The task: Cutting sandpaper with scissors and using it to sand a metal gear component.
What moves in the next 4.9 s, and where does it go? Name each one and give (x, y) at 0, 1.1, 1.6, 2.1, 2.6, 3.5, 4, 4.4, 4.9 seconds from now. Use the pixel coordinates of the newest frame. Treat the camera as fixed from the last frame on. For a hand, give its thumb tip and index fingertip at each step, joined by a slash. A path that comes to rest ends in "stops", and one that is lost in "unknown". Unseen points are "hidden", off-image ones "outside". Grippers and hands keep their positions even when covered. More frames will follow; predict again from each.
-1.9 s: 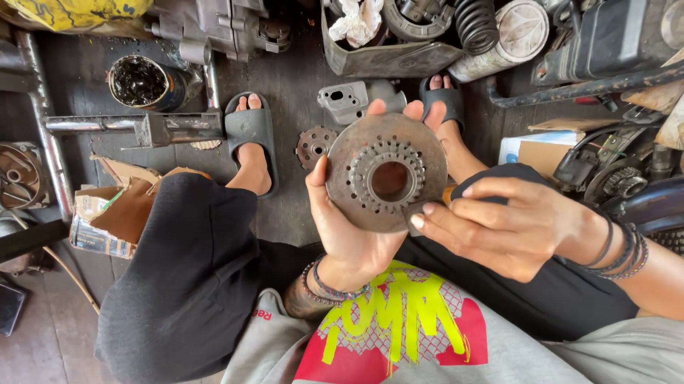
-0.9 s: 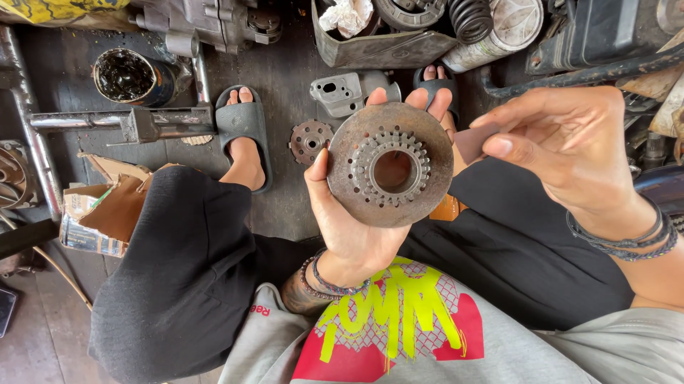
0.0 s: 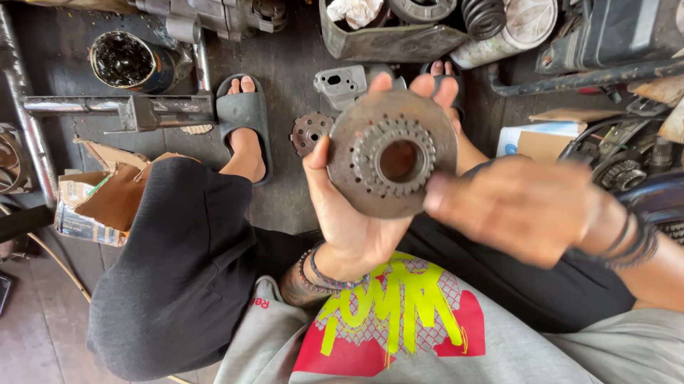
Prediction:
round metal gear with flange disc: (392, 156) (395, 158) (397, 166) (394, 166) (394, 158) (392, 170) (388, 182) (383, 179) (383, 178)
small brown sandpaper piece: (436, 192) (455, 173) (444, 198) (434, 205) (438, 191) (439, 210) (538, 132) (486, 160) (429, 217)
left hand: (324, 139)/(388, 78) (327, 148)/(389, 91) (329, 142)/(394, 83) (321, 142)/(384, 82) (326, 142)/(391, 80) (322, 156)/(388, 95) (312, 169)/(377, 107) (309, 179)/(364, 105) (310, 178)/(369, 106)
right hand: (458, 213)/(430, 205) (458, 204)/(439, 206) (467, 210)/(437, 201) (448, 212)/(435, 211) (451, 217)/(428, 207) (457, 221)/(434, 213) (550, 137)/(538, 148) (502, 172)/(500, 170) (445, 234)/(420, 226)

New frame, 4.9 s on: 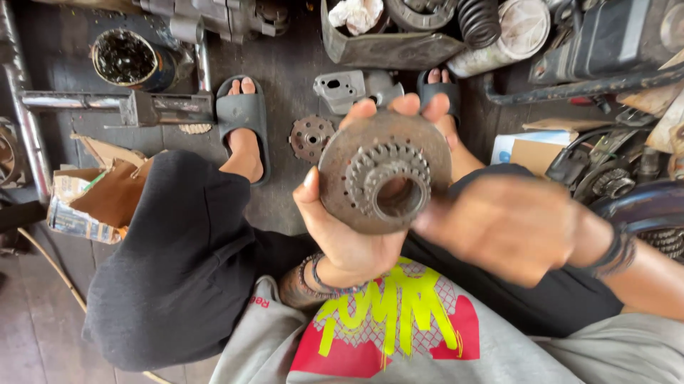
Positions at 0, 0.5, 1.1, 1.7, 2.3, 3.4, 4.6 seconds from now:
round metal gear with flange disc: (385, 175) (400, 169) (403, 170) (407, 163) (415, 177) (415, 168) (396, 165)
small brown sandpaper piece: (430, 214) (470, 162) (452, 201) (454, 200) (447, 222) (460, 209) (447, 201)
left hand: (313, 173)/(373, 104) (329, 152)/(415, 95) (342, 141)/(427, 101) (341, 134)/(426, 93) (354, 136)/(440, 106) (353, 133)/(439, 91) (334, 135)/(416, 93)
right hand: (445, 231)/(420, 223) (466, 198)/(453, 192) (455, 209)/(434, 213) (472, 206)/(449, 209) (473, 220)/(456, 221) (491, 211)/(471, 210) (475, 208)/(453, 201)

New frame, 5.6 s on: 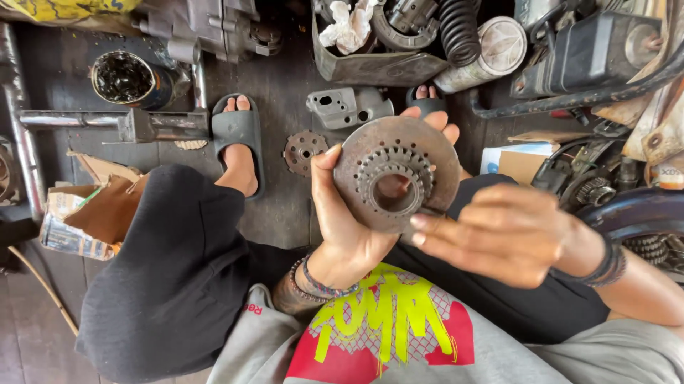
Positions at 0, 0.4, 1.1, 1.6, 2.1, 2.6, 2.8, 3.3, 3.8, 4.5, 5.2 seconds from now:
small brown sandpaper piece: (417, 224) (425, 215) (424, 219) (420, 223) (427, 213) (432, 205) (433, 204) (424, 213) (465, 161) (538, 111) (507, 144)
left hand: (330, 145)/(410, 102) (326, 149)/(405, 103) (322, 151)/(402, 105) (322, 155)/(404, 108) (326, 155)/(405, 111) (325, 157)/(404, 110) (324, 154)/(403, 107) (327, 152)/(405, 108) (325, 151)/(403, 103) (328, 157)/(396, 115) (334, 153)/(404, 111)
right hand: (445, 226)/(425, 222) (447, 219)/(431, 219) (447, 212)/(432, 215) (450, 221)/(426, 224) (447, 225)/(419, 217) (444, 222)/(416, 220) (450, 207)/(419, 208) (443, 218)/(414, 216) (489, 186)/(460, 174) (559, 124)/(547, 114) (535, 150)/(535, 144)

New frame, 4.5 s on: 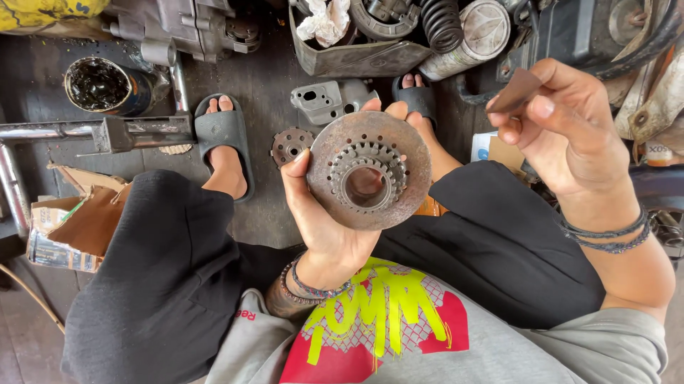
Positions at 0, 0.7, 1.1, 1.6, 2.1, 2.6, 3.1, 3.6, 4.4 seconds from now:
small brown sandpaper piece: (515, 93) (485, 128) (451, 170) (427, 176) (437, 175) (433, 198) (436, 193) (446, 170) (445, 175)
left hand: (303, 153)/(372, 105) (308, 149)/(380, 100) (308, 149)/(380, 99) (310, 145)/(387, 97) (311, 145)/(389, 99) (301, 147)/(381, 97) (297, 153)/(379, 101) (293, 154)/(380, 102) (289, 156)/(381, 101)
right hand: (536, 104)/(524, 95) (512, 133)/(513, 127) (462, 180)/(479, 172) (433, 185)/(412, 189) (449, 193)/(420, 194) (444, 206)/(414, 203) (448, 204)/(416, 201) (440, 195)/(418, 201) (438, 194)/(412, 193)

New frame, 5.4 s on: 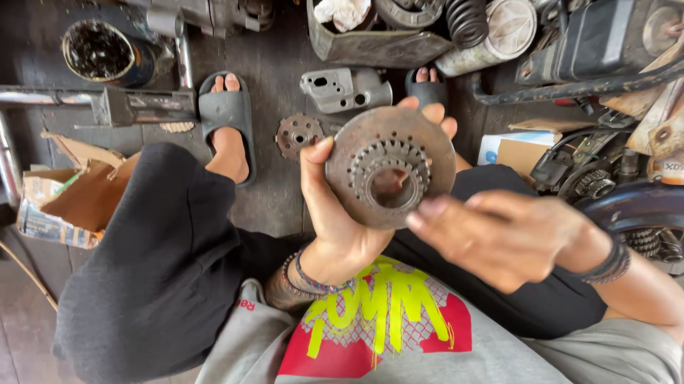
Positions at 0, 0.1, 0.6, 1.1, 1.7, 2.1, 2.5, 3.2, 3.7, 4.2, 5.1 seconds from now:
round metal gear with flange disc: (390, 169) (391, 161) (399, 165) (393, 158) (392, 161) (396, 168) (408, 171) (409, 174) (423, 192) (419, 188) (413, 174)
small brown sandpaper piece: (427, 209) (436, 194) (438, 210) (428, 206) (453, 173) (454, 170) (468, 181) (471, 183) (478, 218) (472, 208) (469, 200)
left hand: (323, 136)/(410, 93) (326, 136)/(409, 93) (333, 135)/(421, 99) (332, 130)/(413, 89) (325, 134)/(408, 88) (328, 138)/(421, 98) (346, 136)/(437, 107) (345, 135)/(439, 110) (369, 137)/(465, 132) (366, 134)/(455, 127) (353, 131)/(454, 123)
right hand: (456, 201)/(416, 208) (454, 204)/(421, 207) (464, 208)/(430, 215) (422, 227)/(424, 201) (453, 202)/(430, 189) (465, 187)/(445, 181) (476, 210)/(456, 203) (482, 208)/(455, 199) (498, 230)/(467, 224) (488, 226)/(463, 218) (484, 232)/(453, 219)

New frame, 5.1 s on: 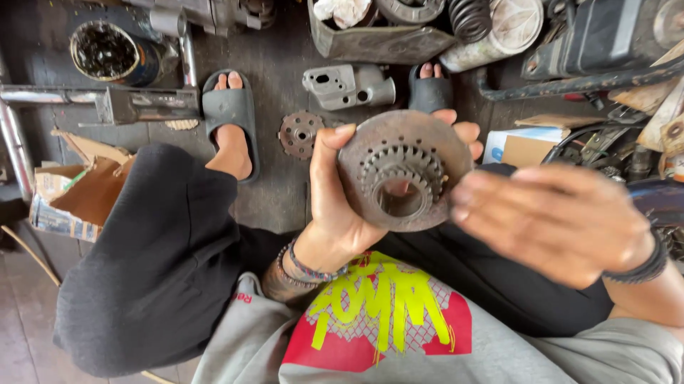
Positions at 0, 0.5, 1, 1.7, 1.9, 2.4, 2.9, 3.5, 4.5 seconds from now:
round metal gear with flange disc: (405, 172) (406, 163) (397, 152) (399, 166) (401, 170) (383, 161) (388, 161) (385, 162) (393, 156)
small brown sandpaper piece: (462, 197) (470, 182) (450, 179) (452, 193) (474, 177) (529, 135) (464, 164) (433, 182) (395, 205)
left hand: (343, 130)/(445, 121) (342, 126)/(441, 104) (328, 134)/(408, 81) (331, 139)/(419, 93) (327, 142)/(416, 94) (316, 144)/(391, 85) (316, 141)/(382, 84) (317, 146)/(379, 89) (337, 157)/(382, 92)
right hand: (478, 230)/(447, 217) (488, 207)/(454, 201) (458, 201)/(440, 194) (471, 209)/(445, 194) (533, 140)/(522, 126) (554, 134)/(546, 119) (477, 159)/(469, 160) (438, 206)/(422, 195) (405, 226)/(389, 213)

